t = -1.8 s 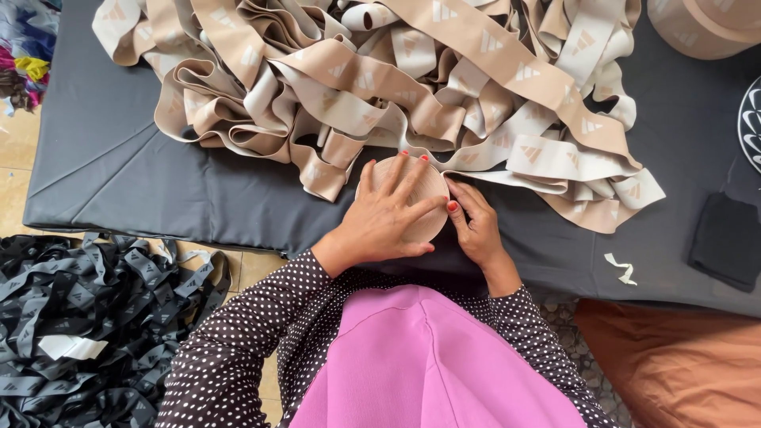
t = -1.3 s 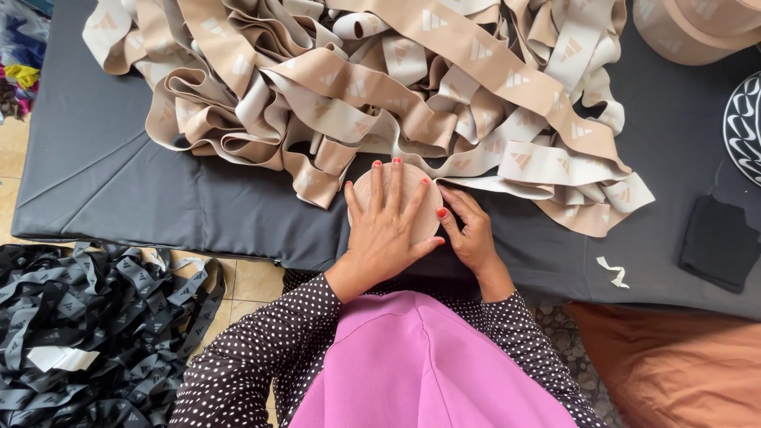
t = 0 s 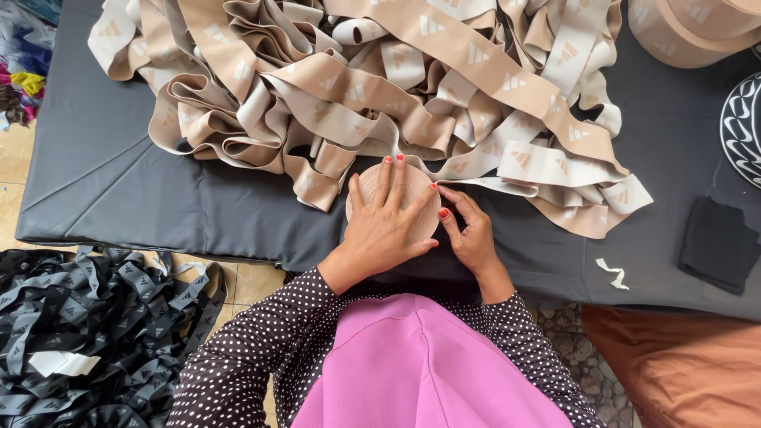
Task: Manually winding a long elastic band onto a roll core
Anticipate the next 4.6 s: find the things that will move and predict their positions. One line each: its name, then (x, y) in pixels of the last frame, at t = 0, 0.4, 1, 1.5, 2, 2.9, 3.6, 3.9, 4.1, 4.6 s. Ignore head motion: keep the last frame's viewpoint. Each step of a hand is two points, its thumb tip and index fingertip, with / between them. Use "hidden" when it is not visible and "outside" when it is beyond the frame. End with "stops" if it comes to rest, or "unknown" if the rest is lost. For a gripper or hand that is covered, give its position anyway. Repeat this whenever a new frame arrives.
left hand: (435, 247)/(433, 187) (413, 267)/(435, 206) (434, 244)/(435, 195) (430, 227)/(426, 180) (420, 224)/(417, 193) (424, 262)/(420, 210) (443, 244)/(418, 183) (427, 256)/(422, 192) (420, 263)/(425, 200) (432, 258)/(418, 179)

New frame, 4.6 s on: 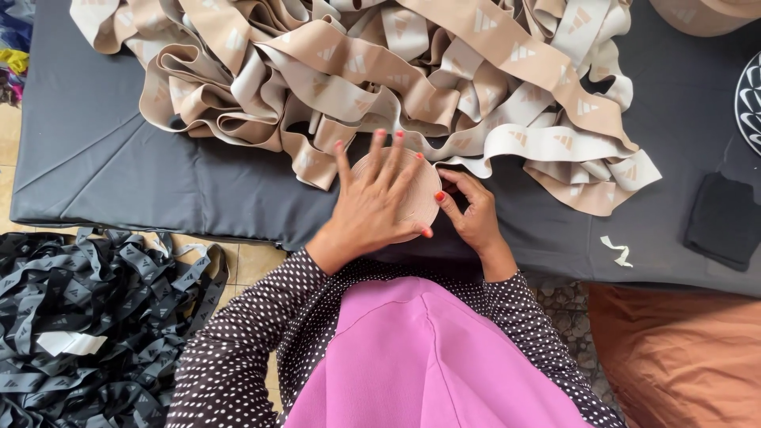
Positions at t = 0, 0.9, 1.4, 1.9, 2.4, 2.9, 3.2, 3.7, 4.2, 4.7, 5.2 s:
left hand: (436, 237)/(421, 156) (434, 243)/(421, 157) (426, 244)/(425, 167) (429, 251)/(431, 179) (429, 238)/(438, 189) (425, 226)/(438, 183) (432, 224)/(435, 175) (413, 245)/(440, 204) (438, 246)/(420, 163) (405, 251)/(428, 182) (414, 263)/(437, 177)
right hand: (435, 193)/(438, 173) (434, 193)/(439, 173) (436, 192)/(436, 171) (433, 194)/(434, 174) (431, 199)/(433, 174) (427, 206)/(432, 174) (427, 208)/(432, 171) (451, 199)/(435, 166) (439, 190)/(437, 169) (437, 190)/(435, 169) (433, 194)/(433, 171)

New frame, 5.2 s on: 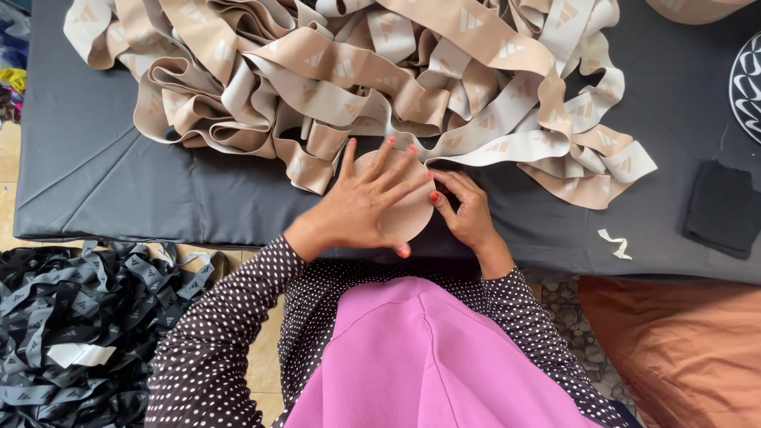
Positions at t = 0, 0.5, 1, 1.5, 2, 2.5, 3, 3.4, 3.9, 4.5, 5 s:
left hand: (410, 263)/(430, 176) (413, 248)/(422, 177) (413, 269)/(423, 172) (415, 244)/(418, 169) (413, 260)/(421, 173) (415, 250)/(417, 172) (436, 244)/(398, 157) (421, 248)/(414, 163) (408, 263)/(422, 175) (420, 245)/(412, 170) (399, 261)/(411, 181)

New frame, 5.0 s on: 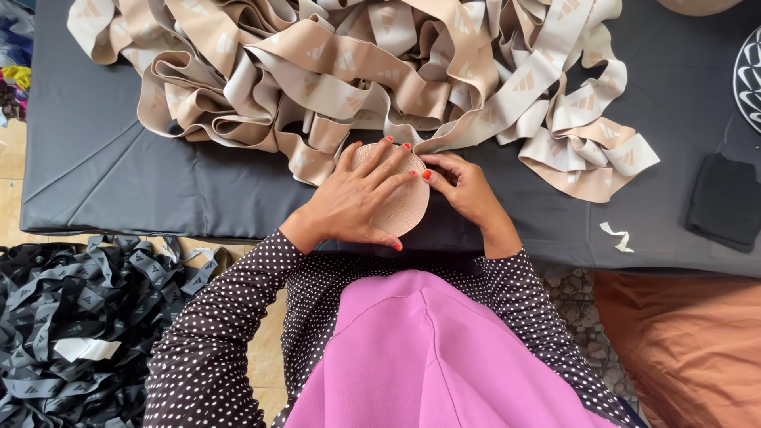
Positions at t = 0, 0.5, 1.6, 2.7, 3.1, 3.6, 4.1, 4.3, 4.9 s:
left hand: (401, 254)/(413, 174) (427, 232)/(415, 175) (426, 228)/(416, 164) (427, 225)/(416, 159) (409, 239)/(419, 172) (427, 240)/(425, 165) (424, 225)/(421, 167) (421, 223)/(422, 165) (417, 236)/(428, 181)
right hand: (422, 174)/(419, 158) (423, 166)/(412, 153) (421, 170)/(414, 149) (421, 164)/(416, 152) (421, 165)/(416, 153) (422, 162)/(415, 154) (424, 164)/(419, 157) (431, 168)/(421, 159) (541, 6)/(537, 16)

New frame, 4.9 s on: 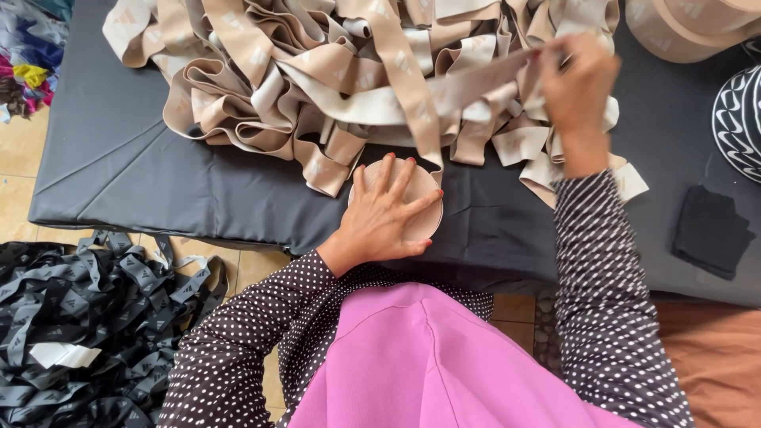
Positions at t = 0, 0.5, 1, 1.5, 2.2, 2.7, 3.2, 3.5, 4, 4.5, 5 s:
long loose beige elastic band: (398, 83) (393, 77) (386, 80) (399, 71) (391, 71) (377, 66) (395, 70) (397, 72) (390, 66) (404, 68) (395, 71)
right hand: (550, 42)/(546, 51) (528, 37)/outside (421, 33)/(407, 14) (606, 166)/(600, 154) (366, 39)/(365, 7) outside (699, 98)/(684, 81) (419, 91)/(429, 23) outside outside outside

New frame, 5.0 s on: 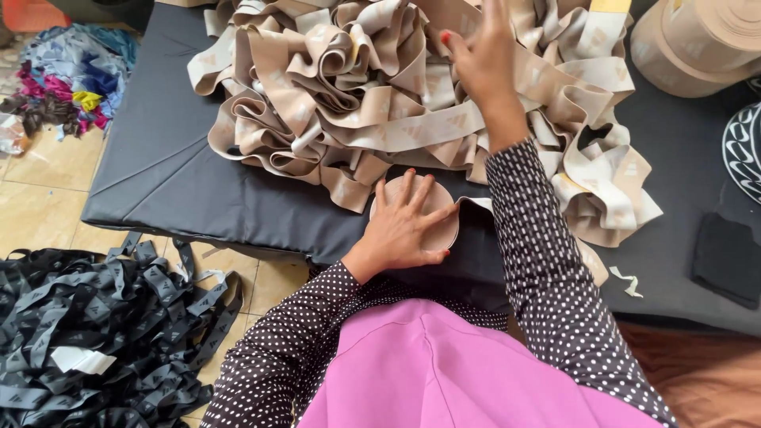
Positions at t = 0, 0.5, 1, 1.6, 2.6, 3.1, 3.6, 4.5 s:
long loose beige elastic band: (416, 95) (419, 91) (423, 95) (429, 102) (436, 121) (437, 120) (429, 123) (426, 124)
left hand: (446, 256)/(459, 203) (447, 258)/(461, 204) (440, 255)/(451, 208) (442, 254)/(453, 207) (446, 260)/(455, 192) (460, 238)/(446, 176) (455, 268)/(444, 191) (440, 240)/(425, 179)
right hand: (441, 33)/outside (489, 14)/(490, 9) outside (478, 222)/(473, 220) (463, 220)/(458, 198) (464, 207)/(459, 188) (463, 202)/(455, 184) (457, 196)/(448, 183)

